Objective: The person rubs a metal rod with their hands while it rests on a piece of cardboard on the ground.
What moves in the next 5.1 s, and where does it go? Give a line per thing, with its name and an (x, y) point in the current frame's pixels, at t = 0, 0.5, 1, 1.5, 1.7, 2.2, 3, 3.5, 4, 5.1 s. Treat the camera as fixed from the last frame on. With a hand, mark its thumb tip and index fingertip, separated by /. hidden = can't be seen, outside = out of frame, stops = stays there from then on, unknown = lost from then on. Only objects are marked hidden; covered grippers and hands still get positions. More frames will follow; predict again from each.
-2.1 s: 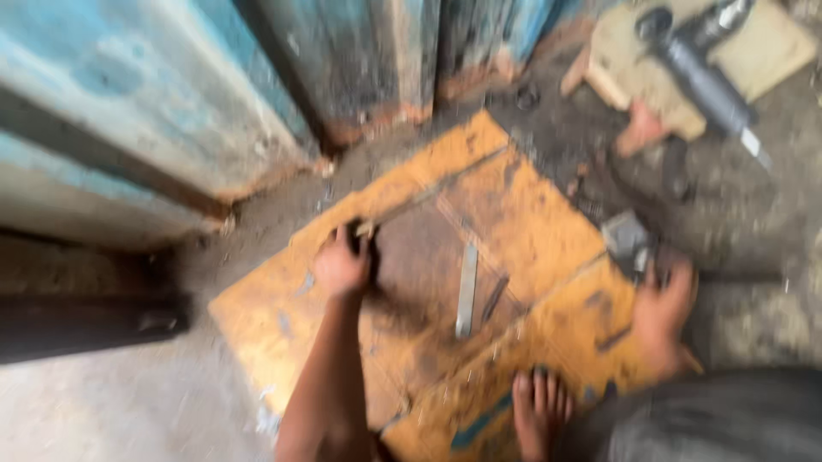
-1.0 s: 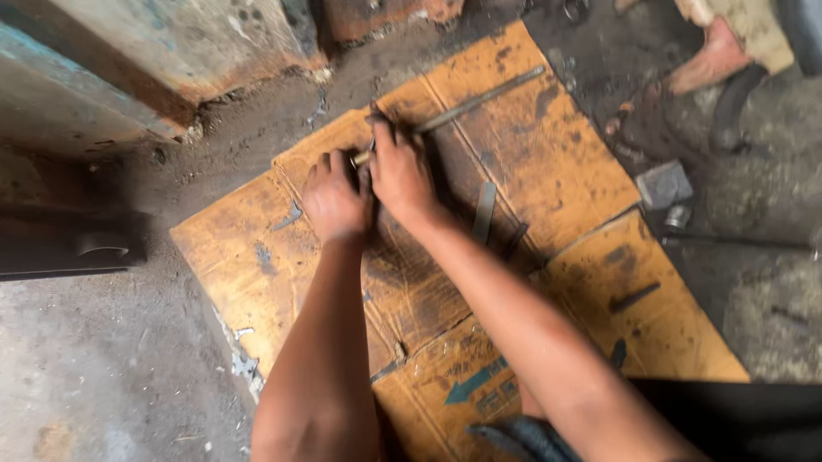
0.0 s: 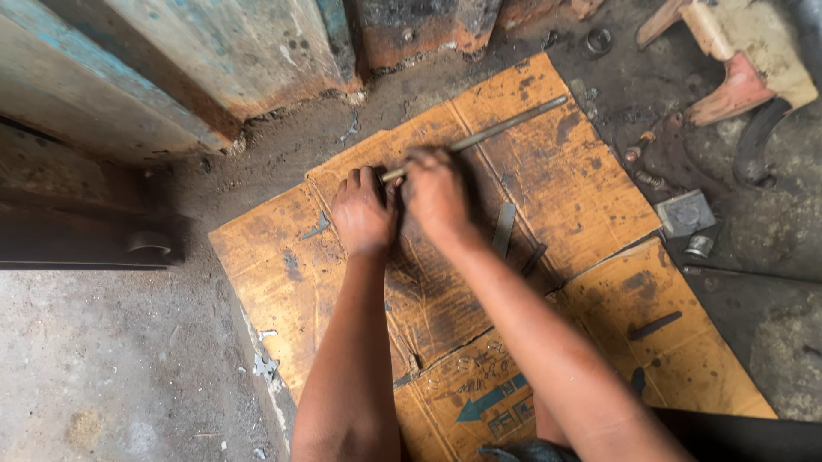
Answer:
small piece of sandpaper: (423, 149) (438, 141) (454, 132) (484, 123) hidden hidden hidden hidden hidden hidden
right hand: (420, 179)/(407, 165) (441, 159)/(426, 153) (459, 153)/(448, 149) (481, 152)/(472, 144) (433, 169)/(417, 157) (509, 137)/(500, 125) (484, 136)/(472, 130) (501, 134)/(490, 128) (475, 152)/(462, 143) (446, 155)/(441, 148)

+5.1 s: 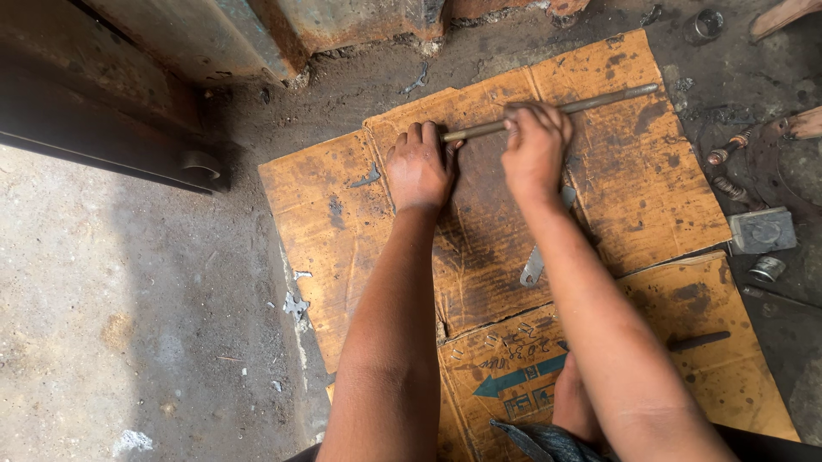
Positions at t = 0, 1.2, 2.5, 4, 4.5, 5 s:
small piece of sandpaper: hidden hidden hidden (577, 99) (470, 125) (477, 126)
left hand: (459, 139)/(432, 133) (458, 139)/(433, 134) (455, 143)/(433, 133) (458, 140)/(435, 133) (455, 141)/(436, 131) (457, 144)/(454, 130)
right hand: (511, 126)/(507, 118) (523, 132)/(514, 124) (490, 150)/(476, 126) (581, 111)/(582, 102) (475, 137)/(467, 124) (480, 137)/(477, 132)

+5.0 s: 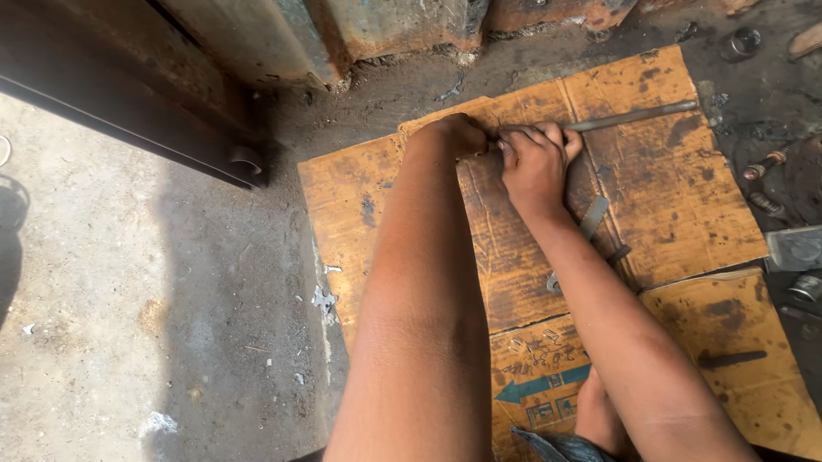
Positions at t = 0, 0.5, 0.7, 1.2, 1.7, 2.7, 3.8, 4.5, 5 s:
long metal rod: (588, 124) (580, 123) (580, 124) (577, 124) (577, 125) (580, 125) (583, 136) (584, 134) (577, 138)
small piece of sandpaper: (506, 131) (503, 131) (500, 134) (500, 133) (498, 134) (503, 134) (522, 140) (507, 145) (506, 148)
left hand: (484, 148)/(481, 135) (400, 104)/(435, 100) (373, 97)/(449, 77) (456, 285)/(495, 289) (457, 338)/(495, 336) (458, 72)/(450, 26) (471, 117)/(455, 85) (480, 130)/(472, 96) (478, 130)/(470, 98)
right hand: (508, 141)/(506, 137) (507, 144)/(503, 135) (506, 143)/(501, 131) (505, 146)/(501, 136) (503, 143)/(500, 133) (501, 141)/(498, 131) (526, 155)/(523, 143) (506, 154)/(509, 146) (571, 141)/(570, 134)

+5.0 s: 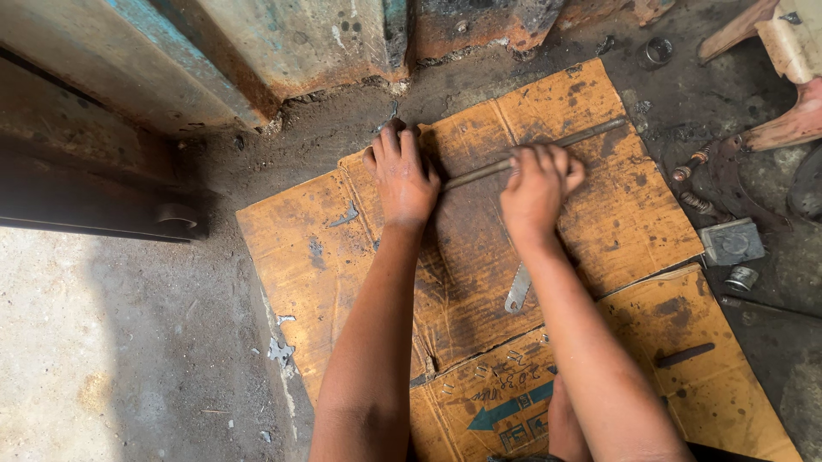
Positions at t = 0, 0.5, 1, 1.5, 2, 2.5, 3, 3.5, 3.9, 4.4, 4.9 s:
long metal rod: (521, 158) (523, 156) (521, 157) (523, 157) (524, 164) (524, 165) (530, 172) stops
small piece of sandpaper: (454, 176) (454, 178) hidden hidden hidden hidden hidden hidden hidden (590, 164) (506, 175)
right hand: (517, 160)/(515, 154) (456, 187)/(462, 185) (518, 166)/(524, 159) (491, 183)/(493, 172) (473, 191)/(478, 187) (536, 165)/(548, 159) (544, 165)/(557, 163) (518, 176)/(527, 167) (468, 196)/(474, 185) (580, 166)/(591, 160) (498, 178)/(518, 160)

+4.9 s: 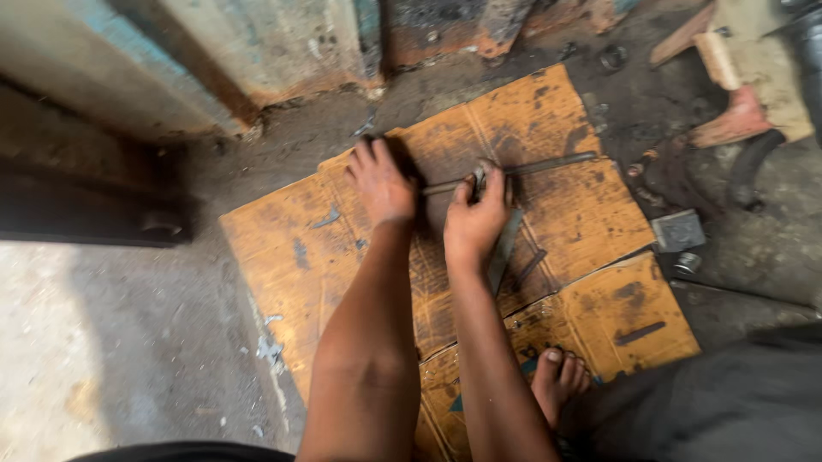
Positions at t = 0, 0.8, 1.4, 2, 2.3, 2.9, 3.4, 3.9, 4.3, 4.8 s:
small piece of sandpaper: (480, 178) (576, 175) (558, 167) (554, 165) (512, 176) (541, 166) (550, 167) (544, 168) (498, 172) (515, 174)
left hand: (404, 173)/(383, 137) (397, 162)/(379, 150) (396, 153)/(370, 139) (393, 155)/(366, 136) (395, 156)/(369, 137) stops
right hand: (473, 181)/(492, 165) (568, 177)/(575, 166) (563, 160)/(563, 152) (565, 161)/(573, 154) (523, 176)/(523, 168) (555, 169)/(557, 160) (549, 172)/(545, 166) (545, 172)/(546, 157) (500, 179)/(502, 170) (517, 175)/(519, 165)

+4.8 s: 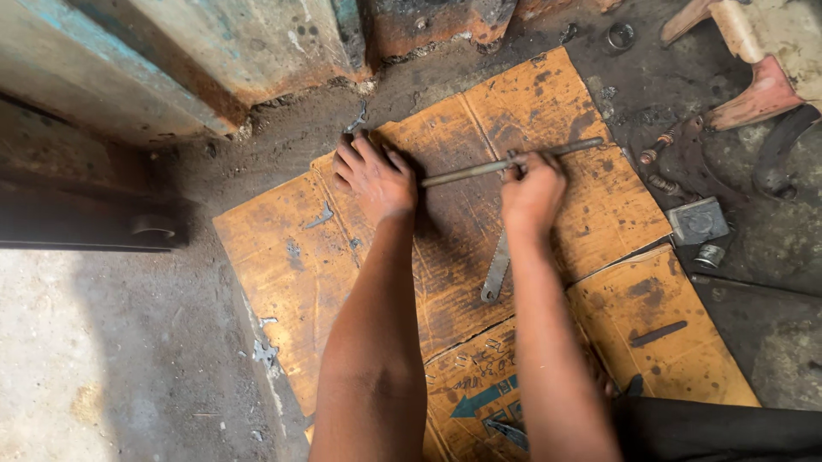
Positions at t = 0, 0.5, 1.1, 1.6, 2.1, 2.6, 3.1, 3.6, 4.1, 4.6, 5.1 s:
small piece of sandpaper: (514, 163) (509, 168) (491, 165) (543, 160) (499, 166) (531, 157) (533, 155) (543, 161) (508, 160) (481, 179) (506, 175)
left hand: (391, 152)/(361, 135) (390, 150)/(361, 136) (395, 151)/(361, 135) (391, 149)/(359, 132) (394, 152)/(358, 136) (393, 150)/(358, 134) (392, 151)/(358, 137) (392, 151)/(358, 137) (387, 155)/(360, 132) (389, 175)/(372, 156) (400, 198)/(386, 166)
right hand: (516, 164)/(518, 153) (512, 164)/(517, 153) (487, 169)/(485, 163) (539, 161)/(542, 159) (504, 164)/(500, 159) (532, 160)/(530, 152) (536, 163)/(537, 154) (542, 159)/(540, 150) (510, 161)/(516, 154) (486, 177)/(490, 172) (508, 185)/(505, 179)

